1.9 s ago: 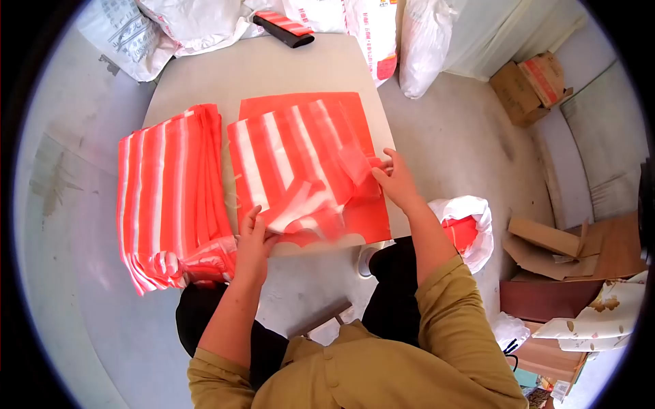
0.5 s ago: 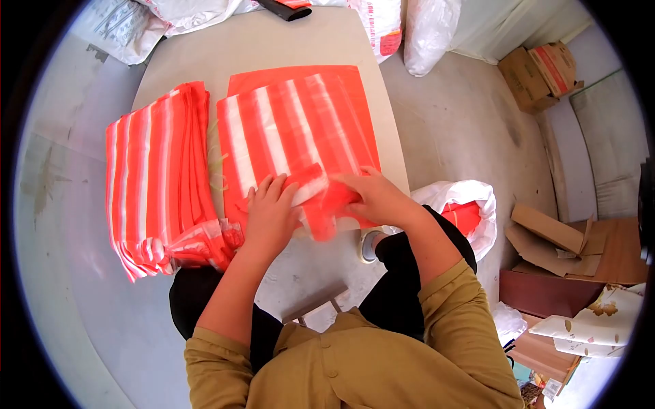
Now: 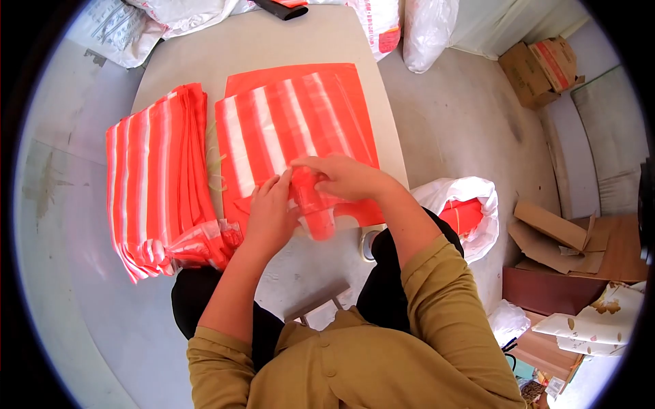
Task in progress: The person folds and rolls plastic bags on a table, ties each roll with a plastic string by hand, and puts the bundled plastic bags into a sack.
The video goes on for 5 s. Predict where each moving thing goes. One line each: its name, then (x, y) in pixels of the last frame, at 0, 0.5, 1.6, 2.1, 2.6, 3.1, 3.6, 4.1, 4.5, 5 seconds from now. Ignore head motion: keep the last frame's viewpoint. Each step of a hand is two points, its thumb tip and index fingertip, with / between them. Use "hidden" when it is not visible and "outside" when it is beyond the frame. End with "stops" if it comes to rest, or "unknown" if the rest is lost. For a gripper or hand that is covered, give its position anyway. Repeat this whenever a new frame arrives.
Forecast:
red and white striped plastic bags: (291, 143) (290, 145) (288, 140) (287, 140) (288, 136) (299, 167) stops
left hand: (296, 210)/(288, 172) (299, 201)/(299, 183) (295, 199)/(295, 185) (297, 209)/(299, 186) (285, 204)/(292, 180) (285, 230)/(283, 210) (271, 208)/(259, 212) (269, 201)/(259, 202) (261, 203)/(253, 196) (259, 195)/(251, 184)
right hand: (322, 186)/(295, 165) (312, 183)/(296, 163) (309, 192)/(312, 187) (320, 194)/(311, 184) (330, 188)/(313, 180) (343, 204)/(332, 203) (331, 183)/(327, 183) (341, 173)/(341, 170) (340, 169)/(341, 162) (342, 205)/(329, 180)

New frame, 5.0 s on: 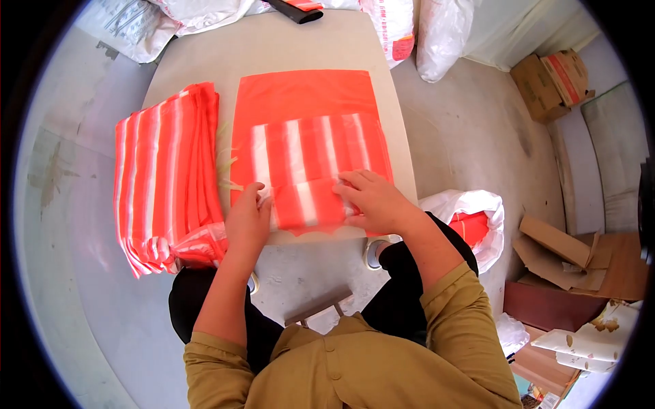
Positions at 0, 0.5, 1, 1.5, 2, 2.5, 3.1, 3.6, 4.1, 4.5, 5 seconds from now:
red and white striped plastic bags: (310, 174) (314, 174) (315, 174) (313, 169) (315, 176) (314, 170) (314, 169) (314, 167) (320, 183) (320, 174) (312, 177)
left hand: (267, 200)/(260, 188) (260, 203)/(259, 188) (279, 228)/(288, 206) (268, 220)/(281, 194) (265, 215)/(265, 203) (251, 188)/(240, 170) (257, 188)/(248, 167) (269, 205)/(279, 175) (263, 200)/(260, 187) (291, 200)/(293, 171) (275, 202)/(272, 175)
right hand: (350, 214)/(339, 189) (360, 184)/(356, 175) (361, 215)/(345, 199) (363, 207)/(342, 191) (383, 196)/(374, 184) (376, 164)/(379, 153) (349, 196)/(340, 165) (352, 194)/(331, 171) (385, 181)/(375, 163) (332, 191)/(321, 162) (333, 199)/(325, 168)

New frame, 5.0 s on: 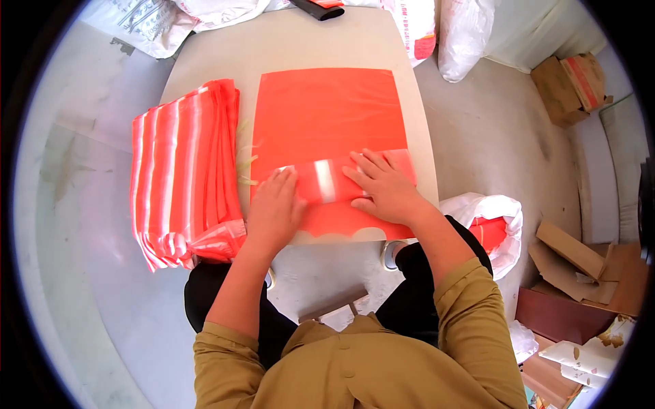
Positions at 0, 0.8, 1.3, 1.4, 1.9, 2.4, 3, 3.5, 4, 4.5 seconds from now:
red and white striped plastic bags: (336, 180) (353, 180) (352, 175) (352, 175) (347, 174) (341, 163) (313, 182) (316, 185) (313, 188) (308, 190)
yellow-green plastic string: hidden (244, 178) (352, 166) (390, 153) (461, 150) (412, 144) (342, 182) (290, 155) (284, 175) (295, 180)
left hand: (296, 202)/(293, 175) (235, 168)/(237, 160) (345, 199)/(360, 188) (333, 193)/(339, 170) (325, 184)/(332, 164) (329, 194)/(335, 175) (297, 182)/(282, 183) (292, 181)/(294, 176) (294, 183)/(282, 158) (297, 182)/(296, 183)
right hand: (355, 201)/(347, 169) (347, 185)/(342, 156) (355, 162)/(339, 160) (432, 121)/(420, 120) (495, 115)/(488, 105) (365, 154)/(361, 149) (353, 174)/(353, 180) (307, 180)/(296, 167) (299, 181)/(300, 182) (307, 184)/(302, 178)

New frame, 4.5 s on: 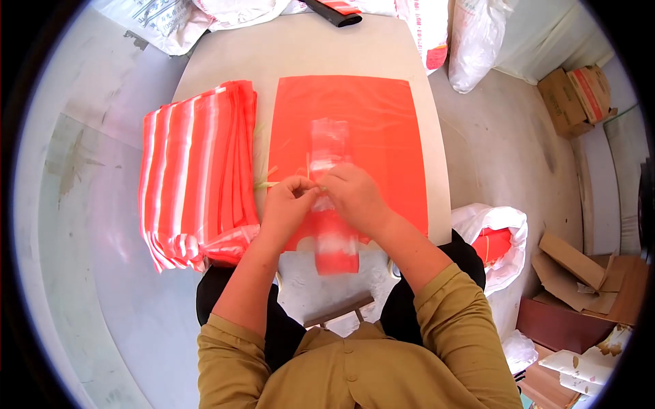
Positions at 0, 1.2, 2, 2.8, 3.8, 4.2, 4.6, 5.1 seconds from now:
red and white striped plastic bags: (332, 197) (329, 199) (332, 198) (333, 200) (312, 203) (313, 199) (313, 214) (325, 235)
yellow-green plastic string: (315, 187) (314, 192) (326, 181) (321, 192) (313, 201) (319, 212) (321, 226) (334, 250)
left hand: (316, 189)/(315, 190) (298, 190)/(293, 190) (313, 194)/(314, 191) (316, 192)/(317, 193) (290, 188)/(320, 180) (294, 192)/(315, 186) (286, 175)/(294, 166) (230, 168)/(256, 147)
right hand: (327, 192)/(323, 185) (319, 191)/(323, 200) (322, 191)/(320, 192) (325, 194)/(321, 192) (349, 184)/(347, 151) (331, 206)/(321, 187) (320, 223)/(318, 211) (338, 267)/(335, 224)

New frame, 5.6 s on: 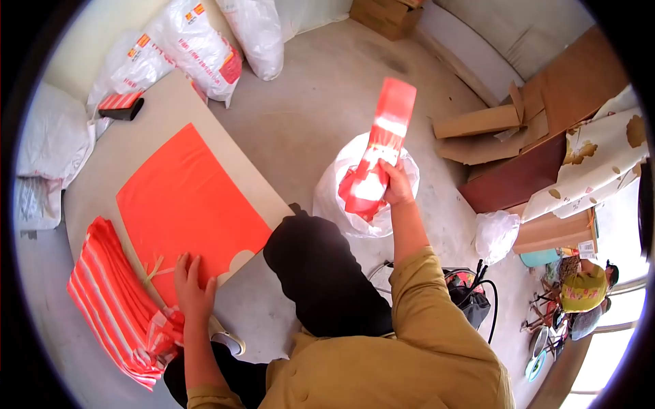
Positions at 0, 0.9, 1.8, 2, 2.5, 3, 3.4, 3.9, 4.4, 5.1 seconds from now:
red and white striped plastic bags: (382, 151) (376, 179) (371, 178) (366, 182) (357, 185) stops
yellow-green plastic string: (381, 149) (385, 188) (368, 180) stops
red and white striped plastic bags: (118, 305) (118, 305) (118, 305) (118, 305) (118, 305) (124, 312) (124, 314) (115, 312) (124, 298) (178, 162)
left hand: (209, 280)/(195, 259) (213, 276)/(197, 258) (216, 277)/(198, 259) (216, 277)/(197, 258) (134, 323)/(123, 313) (135, 360)/(123, 354) (123, 363)/(119, 359) (116, 350)/(113, 346) (134, 347)/(127, 342) (179, 282)/(169, 264)
right hand: (379, 161)/(381, 146) (351, 199)/(370, 182) (356, 195)/(365, 180) (359, 170)/(369, 158) (204, 229)/(179, 213) (190, 299)/(169, 288) (185, 292)/(169, 282) (174, 297)/(165, 287) (157, 296)/(138, 266) (126, 190)/(112, 189)

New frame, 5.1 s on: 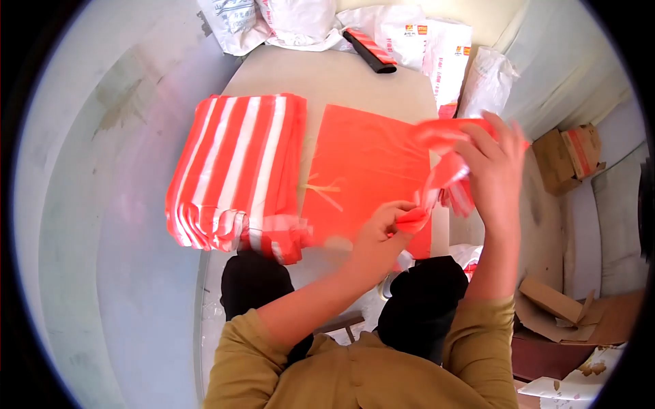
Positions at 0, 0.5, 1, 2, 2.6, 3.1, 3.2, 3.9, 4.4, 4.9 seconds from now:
red and white striped plastic bags: (450, 164) (381, 184) (375, 197) (378, 208) (394, 144) (379, 186) (379, 186) (377, 189) stops
left hand: (411, 233)/(410, 214) (370, 243)/(363, 239) (354, 216)/(352, 209) (361, 220)/(360, 210) (366, 164)/(372, 153) (344, 207)/(345, 203) (344, 207)/(345, 203) (347, 210)/(337, 193) (349, 210)/(347, 200) (348, 225)/(348, 200)
right hand: (468, 158)/(466, 147) (343, 204)/(342, 204) (386, 202)/(381, 187) (438, 241)/(431, 231) (457, 187)/(454, 178) (448, 229)/(442, 222) (453, 232)/(446, 224) (464, 247)/(461, 242) (434, 263)/(420, 262) (426, 250)/(427, 240)

